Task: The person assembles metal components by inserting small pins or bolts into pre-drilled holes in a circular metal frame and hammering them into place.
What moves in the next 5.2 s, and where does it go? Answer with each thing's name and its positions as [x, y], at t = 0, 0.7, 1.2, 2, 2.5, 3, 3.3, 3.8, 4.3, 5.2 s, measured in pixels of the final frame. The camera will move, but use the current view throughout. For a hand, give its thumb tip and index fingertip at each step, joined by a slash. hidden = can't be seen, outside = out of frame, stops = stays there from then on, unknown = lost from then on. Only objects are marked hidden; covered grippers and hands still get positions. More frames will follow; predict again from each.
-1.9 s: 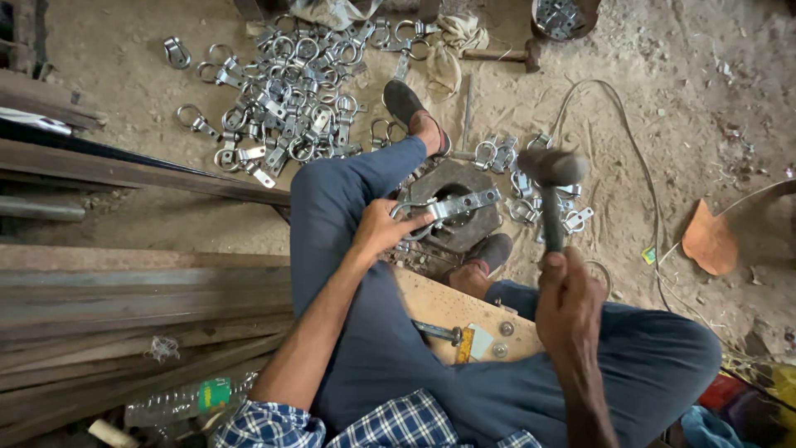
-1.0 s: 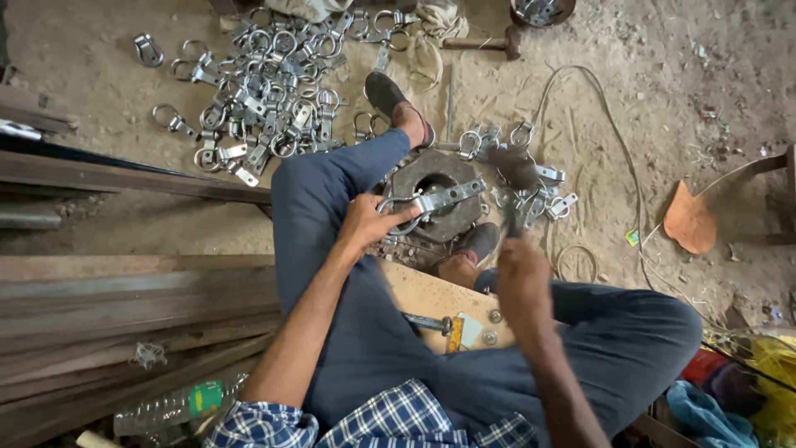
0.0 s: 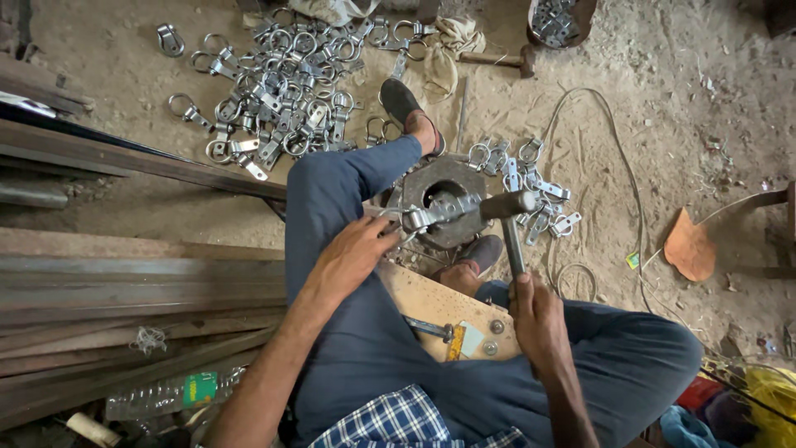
black-handled sledge hammer: [510, 230] [519, 207] [509, 207] [628, 194] [491, 195] [479, 212] [526, 210] [558, 211] [498, 222] [611, 205]
steel ring with flat holed strap: [429, 217] [437, 211] [433, 213] [427, 198] [425, 204] [426, 207] [430, 203] [439, 212] [434, 223] [432, 220]
left hand: [380, 248]/[393, 239] [376, 244]/[395, 234] [373, 243]/[393, 229] [384, 197]/[392, 213] [385, 202]/[392, 217] [386, 205]/[394, 218] [389, 202]/[393, 221] [395, 243]/[400, 235] [402, 233]/[400, 238] [390, 218]/[394, 236]
right hand: [527, 272]/[515, 297] [526, 255]/[515, 281] [504, 267]/[507, 261] [583, 262]/[557, 269] [510, 246]/[497, 270] [488, 262]/[490, 263] [538, 263]/[513, 287] [534, 275]/[530, 275] [508, 275]/[509, 276] [567, 263]/[554, 263]

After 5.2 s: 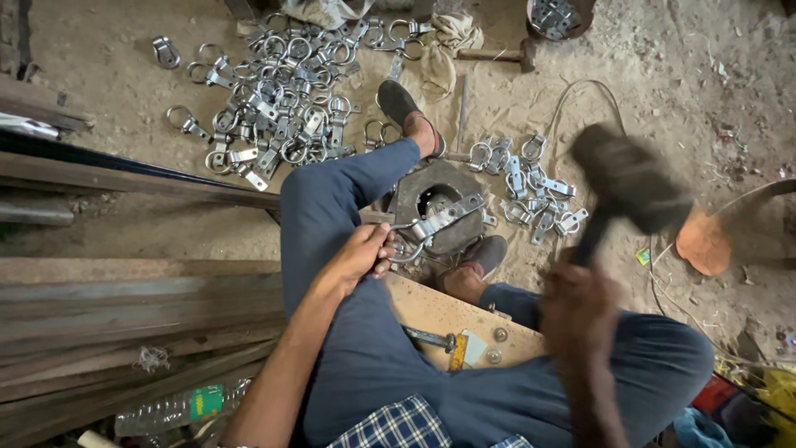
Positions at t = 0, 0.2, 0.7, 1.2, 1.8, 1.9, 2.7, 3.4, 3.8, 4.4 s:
black-handled sledge hammer: [609, 209] [489, 222] [478, 303] [438, 328] [448, 328] stops
steel ring with flat holed strap: [430, 225] [422, 229] [430, 226] [431, 222] [430, 218] [429, 216] [436, 224] [444, 233] [443, 242] [436, 261]
left hand: [388, 225]/[392, 242] [389, 223]/[394, 242] [394, 223]/[391, 223] [398, 224]/[400, 218] [397, 228]/[403, 219] [397, 228]/[403, 218] [411, 229]/[398, 202] [429, 241]/[432, 215] [420, 240]/[415, 233] [430, 273]/[421, 256]
right hand: [565, 271]/[553, 269] [504, 270]/[512, 264] [508, 334]/[521, 340] [464, 348]/[468, 330] [480, 188]/[482, 181] [475, 187]/[474, 184] [487, 222]/[489, 230] [486, 229]/[482, 253] [485, 222]/[479, 252] [465, 266]/[465, 248]

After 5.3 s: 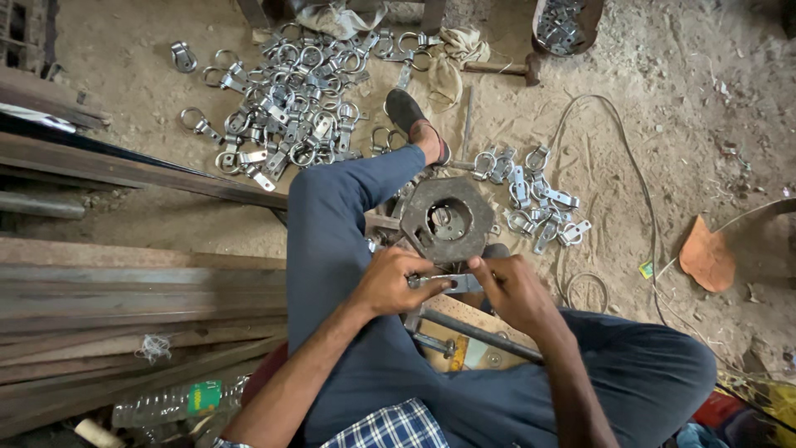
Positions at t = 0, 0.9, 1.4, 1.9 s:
left hand: [447, 288]/[436, 279] [441, 280]/[432, 275] [435, 275]/[425, 279] [429, 266]/[418, 276]
right hand: [471, 264]/[478, 288] [471, 268]/[490, 290] [476, 257]/[473, 290] [480, 249]/[480, 285]

